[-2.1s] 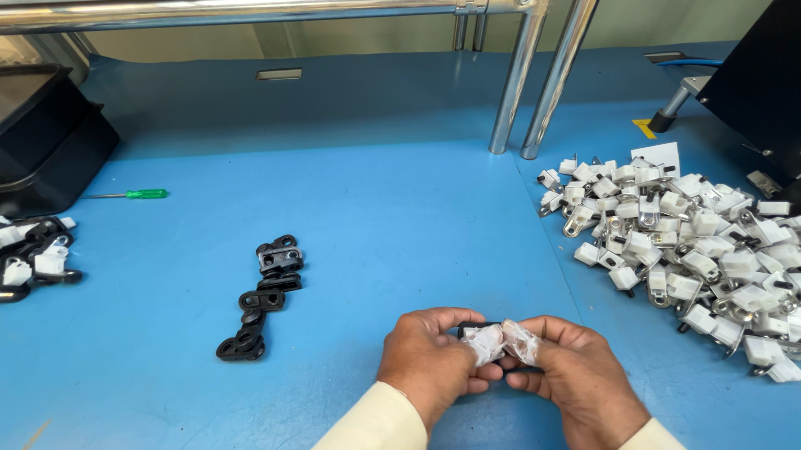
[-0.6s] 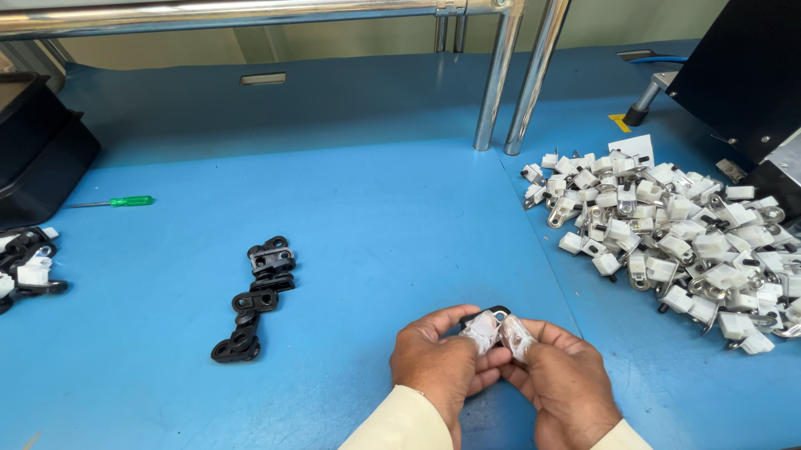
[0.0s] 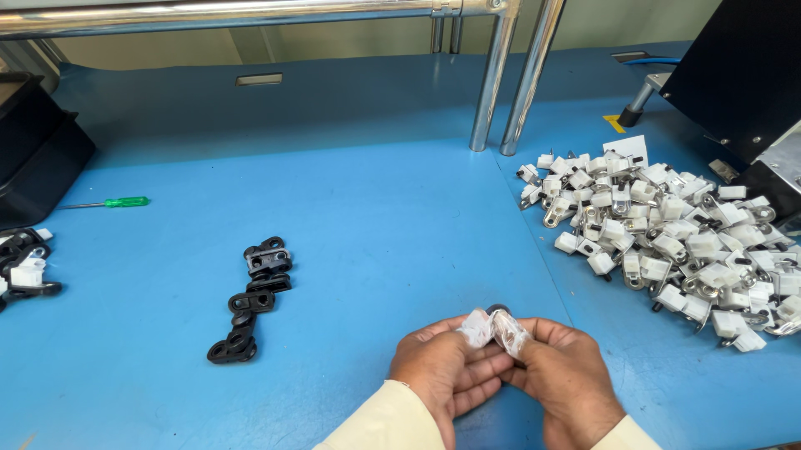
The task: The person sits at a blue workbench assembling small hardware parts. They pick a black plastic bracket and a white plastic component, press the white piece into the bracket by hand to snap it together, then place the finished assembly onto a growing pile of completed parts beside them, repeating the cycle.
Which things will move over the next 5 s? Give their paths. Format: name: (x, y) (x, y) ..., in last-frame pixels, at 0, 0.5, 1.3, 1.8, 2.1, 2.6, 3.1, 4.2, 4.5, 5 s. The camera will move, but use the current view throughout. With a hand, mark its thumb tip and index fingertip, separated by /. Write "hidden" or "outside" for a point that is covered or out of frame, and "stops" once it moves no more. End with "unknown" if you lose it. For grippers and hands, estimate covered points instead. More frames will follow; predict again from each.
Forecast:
black bracket with white insert: (488, 321) (481, 320) (485, 319) (485, 320) (462, 312) hidden hidden hidden hidden hidden
black plastic bracket: (265, 246) (265, 246) (265, 246) (265, 246) (265, 246) (265, 246) (265, 246) (452, 301) (444, 314) (447, 318)
left hand: (469, 338)/(483, 325) (460, 323)/(481, 330) (469, 327)/(481, 319) (487, 348)/(471, 306) (450, 339)/(452, 304) (94, 261)/(90, 239) (107, 246)/(94, 228) (432, 302)/(446, 285) (405, 320)/(422, 294) (431, 306)/(429, 301)
right hand: (505, 325)/(493, 335) (498, 334)/(488, 333) (506, 343)/(499, 330) (514, 316)/(498, 311) (490, 309)/(481, 300) (478, 346)/(461, 316) (466, 348)/(453, 331) (596, 253)/(577, 227) (589, 267)/(572, 241) (593, 267)/(576, 251)

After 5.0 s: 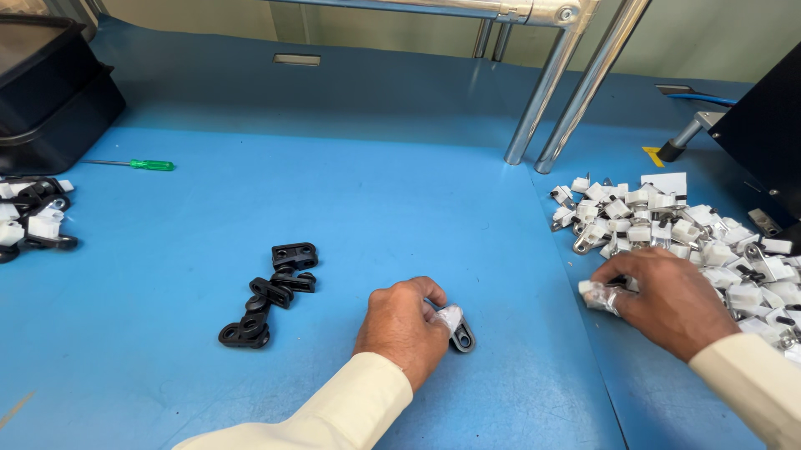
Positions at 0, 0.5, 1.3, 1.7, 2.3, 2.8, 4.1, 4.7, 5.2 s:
black plastic bracket: (459, 331) (461, 328) (495, 356) (499, 373) (488, 344) (492, 368) hidden (482, 348) (480, 339)
white plastic component with metal tab: (593, 292) (524, 331) (507, 339) (500, 342) (493, 353) (497, 344) (493, 338) stops
left hand: (444, 316)/(442, 310) (452, 323)/(441, 320) (476, 342)/(473, 348) (474, 347)/(470, 343) (476, 335)/(477, 345) (470, 353)/(482, 340) (480, 360)/(468, 358) (470, 356)/(459, 348) (477, 366)/(475, 353)
right hand: (612, 300)/(595, 280) (518, 343)/(531, 317) (519, 361)/(521, 331) (507, 360)/(510, 321) (507, 371)/(502, 329) (507, 357)/(501, 327) (496, 348)/(493, 323) (489, 346)/(491, 319) (505, 337)/(488, 326)

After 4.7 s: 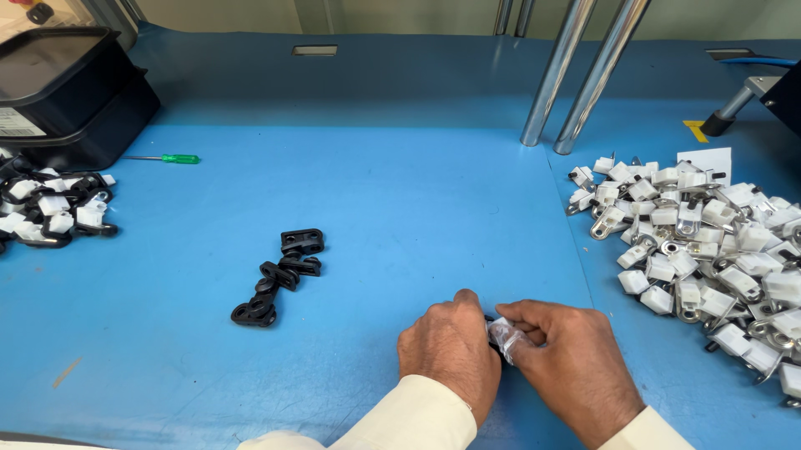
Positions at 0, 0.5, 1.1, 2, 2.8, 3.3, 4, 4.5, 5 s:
left hand: (480, 343)/(470, 334) (486, 353)/(485, 340) (489, 360)/(485, 345) (492, 343)/(487, 300) (496, 349)/(490, 312) (494, 362)/(495, 313) (492, 367)/(494, 322) (494, 360)/(495, 324) (489, 345)/(482, 325)
right hand: (502, 333)/(506, 307) (520, 325)/(503, 313) (518, 319)/(507, 316) (533, 319)/(516, 337) (525, 323)/(513, 349) (525, 328)/(512, 346) (522, 341)/(509, 353) (537, 361)/(515, 347) (536, 340)/(513, 345)

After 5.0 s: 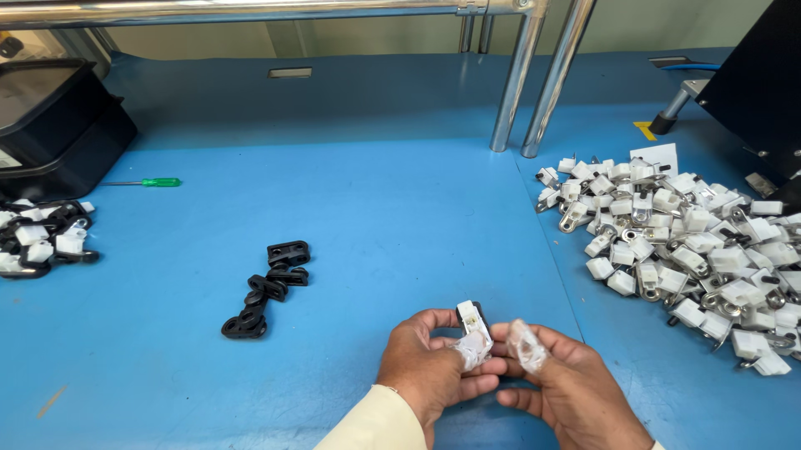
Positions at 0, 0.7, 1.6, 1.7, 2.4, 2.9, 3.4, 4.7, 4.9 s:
black plastic bracket: (477, 325) (491, 331) (487, 328) (483, 324) (486, 325) (504, 326) (505, 321) (503, 329) (507, 332)
white plastic component with metal tab: (472, 320) (488, 326) (483, 324) (478, 320) (482, 323) (500, 322) (505, 328) (502, 334) (507, 338)
left hand: (475, 340)/(467, 323) (483, 353)/(486, 310) (486, 342)/(475, 308) (487, 338)/(472, 308) (481, 346)/(473, 314) (488, 323)/(498, 320) (505, 340)/(503, 319) (496, 348)/(494, 330) (499, 350)/(502, 336)
right hand: (519, 333)/(498, 340) (516, 329)/(495, 346) (530, 326)/(502, 340) (526, 327)/(500, 342) (524, 342)/(506, 345) (547, 318)/(525, 332) (533, 339)/(524, 340) (540, 334)/(521, 339) (539, 343)/(527, 340)

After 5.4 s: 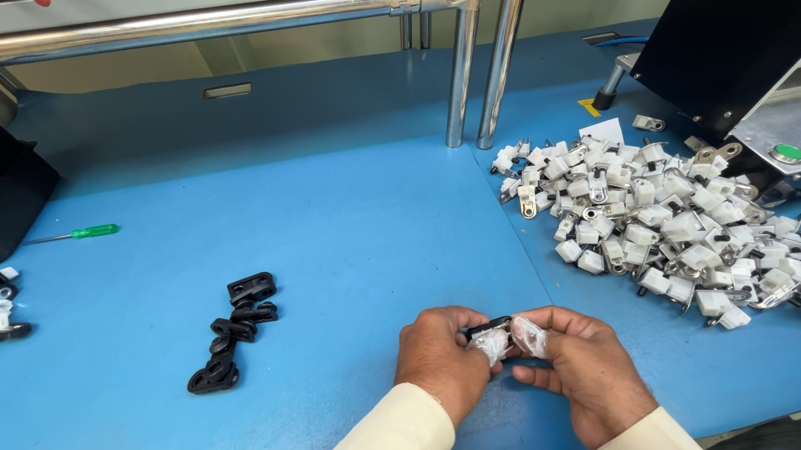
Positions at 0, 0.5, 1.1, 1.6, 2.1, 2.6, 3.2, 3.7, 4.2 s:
black plastic bracket: (487, 328) (491, 328) (478, 338) (486, 337) (488, 334) (482, 328) (506, 318) (488, 314) (461, 302)
white plastic component with metal tab: (489, 336) (497, 336) (494, 344) (498, 343) (498, 337) (497, 333) (511, 316) (495, 311) (468, 306)
left hand: (480, 353)/(487, 328) (490, 348)/(484, 333) (485, 359)/(482, 339) (495, 350)/(493, 348) (491, 345)/(487, 343) (491, 339)/(486, 330) (510, 355)/(478, 293) (487, 334)/(482, 304) (461, 305)/(465, 307)
right hand: (525, 325)/(513, 330) (527, 313)/(513, 326) (509, 331)/(505, 337) (520, 315)/(507, 330) (518, 329)/(505, 330) (520, 317)/(507, 318) (538, 300)/(525, 310) (525, 295)/(512, 300) (498, 302)/(488, 315)

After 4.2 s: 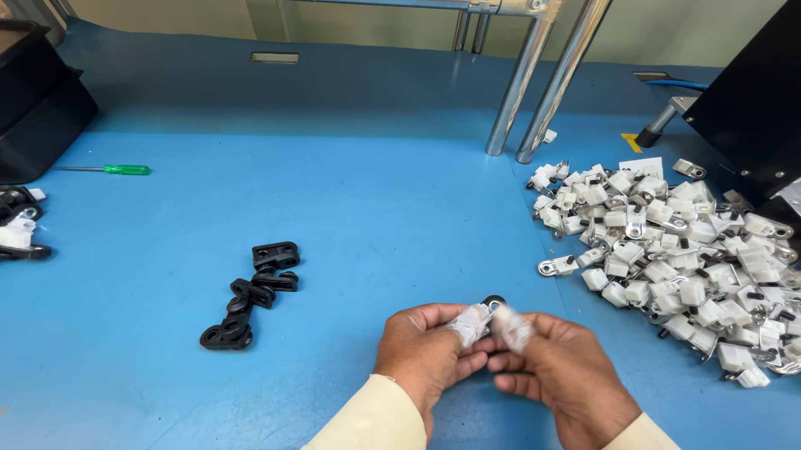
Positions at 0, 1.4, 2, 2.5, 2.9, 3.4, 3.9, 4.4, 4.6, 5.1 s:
black plastic bracket: (487, 310) hidden (36, 171) stops
black plastic bracket: (275, 254) (275, 254) (275, 254) (281, 255) (385, 262) (438, 313) (442, 315) (464, 338) stops
white plastic component with metal tab: (557, 266) (557, 266) (561, 256) (503, 308) (504, 317) (505, 329) (494, 328) (480, 319) (474, 320) (469, 320)
left hand: (474, 314)/(476, 317) (153, 240)/(148, 217) (251, 268)/(252, 249) (271, 245)/(271, 241) (372, 248)/(380, 240) (406, 299)/(417, 289) (433, 307)/(426, 298) (441, 327)/(440, 321) (440, 325)/(438, 327) (446, 327)/(443, 328)
right hand: (508, 318)/(495, 330) (477, 353)/(468, 342) (556, 262)/(564, 247) (526, 322)/(508, 297) (505, 329)/(511, 304) (500, 341)/(509, 307) (495, 342)/(498, 308) (496, 338)/(487, 299) (488, 338)/(482, 297) (475, 335)/(478, 299)

